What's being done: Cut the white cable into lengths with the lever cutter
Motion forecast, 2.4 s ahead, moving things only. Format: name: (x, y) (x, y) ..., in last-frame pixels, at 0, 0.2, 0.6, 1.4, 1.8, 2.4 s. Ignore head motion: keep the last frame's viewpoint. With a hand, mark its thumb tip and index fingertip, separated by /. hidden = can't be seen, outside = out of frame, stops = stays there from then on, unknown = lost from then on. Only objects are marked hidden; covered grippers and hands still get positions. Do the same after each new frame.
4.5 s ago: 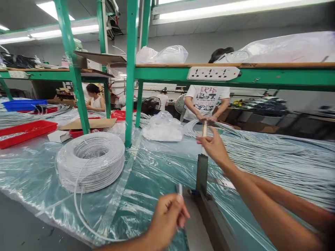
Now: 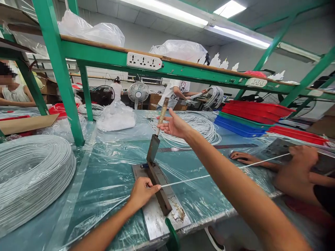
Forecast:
lever cutter handle with blade: (161, 120) (190, 148) (203, 214) (205, 214) (171, 117) (149, 121)
white cable strand from coil: (157, 187) (155, 185) (154, 185) (144, 182) (151, 201) (130, 182)
left hand: (159, 185)/(151, 191) (157, 183)/(150, 189) (156, 183)/(150, 189) (153, 179)/(148, 186) (154, 198)/(152, 213) (131, 178)/(131, 197)
right hand: (170, 109)/(158, 119) (185, 136)/(183, 148) (197, 214)/(189, 199) (206, 221)/(189, 197) (183, 108)/(161, 118) (144, 125)/(144, 119)

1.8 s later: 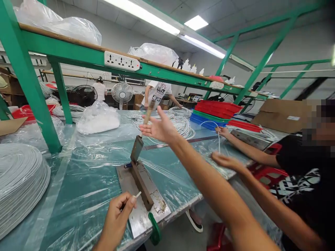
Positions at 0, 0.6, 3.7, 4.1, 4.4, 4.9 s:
lever cutter handle with blade: (148, 116) (129, 121) (126, 124) (126, 124) (129, 121) (132, 118)
white cable strand from coil: (132, 199) (109, 184) (136, 192) (135, 194) (135, 196) (136, 190)
left hand: (134, 196)/(133, 211) (108, 181)/(111, 199) (139, 196)/(139, 195) unknown
right hand: (158, 107)/(140, 117) (125, 125)/(125, 120) (69, 233)/outside (116, 157)/(114, 166) (126, 113)/(125, 118) (130, 108)/(127, 115)

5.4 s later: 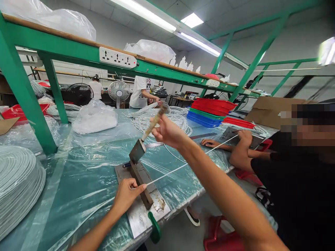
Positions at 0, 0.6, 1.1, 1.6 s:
lever cutter handle with blade: (151, 126) (181, 205) (179, 207) (177, 209)
white cable strand from coil: (141, 187) (138, 185) (137, 184) (132, 184)
left hand: (144, 184)/(133, 191) (141, 182)/(133, 189) (141, 181)/(132, 187) (138, 180)/(127, 189)
right hand: (158, 112)/(149, 122) (184, 209)/(169, 196) (175, 216)/(171, 208) (173, 227)/(165, 210)

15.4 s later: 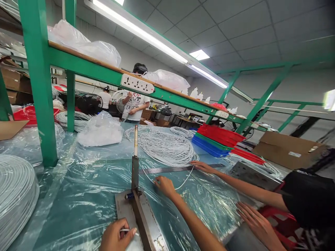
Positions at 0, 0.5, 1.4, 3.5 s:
cut length of white cable: (167, 188) (172, 193) (183, 204) (174, 200)
right hand: (154, 183)/(156, 180) (168, 171)/(166, 171) (162, 195)/(161, 196) (148, 186)/(148, 184)

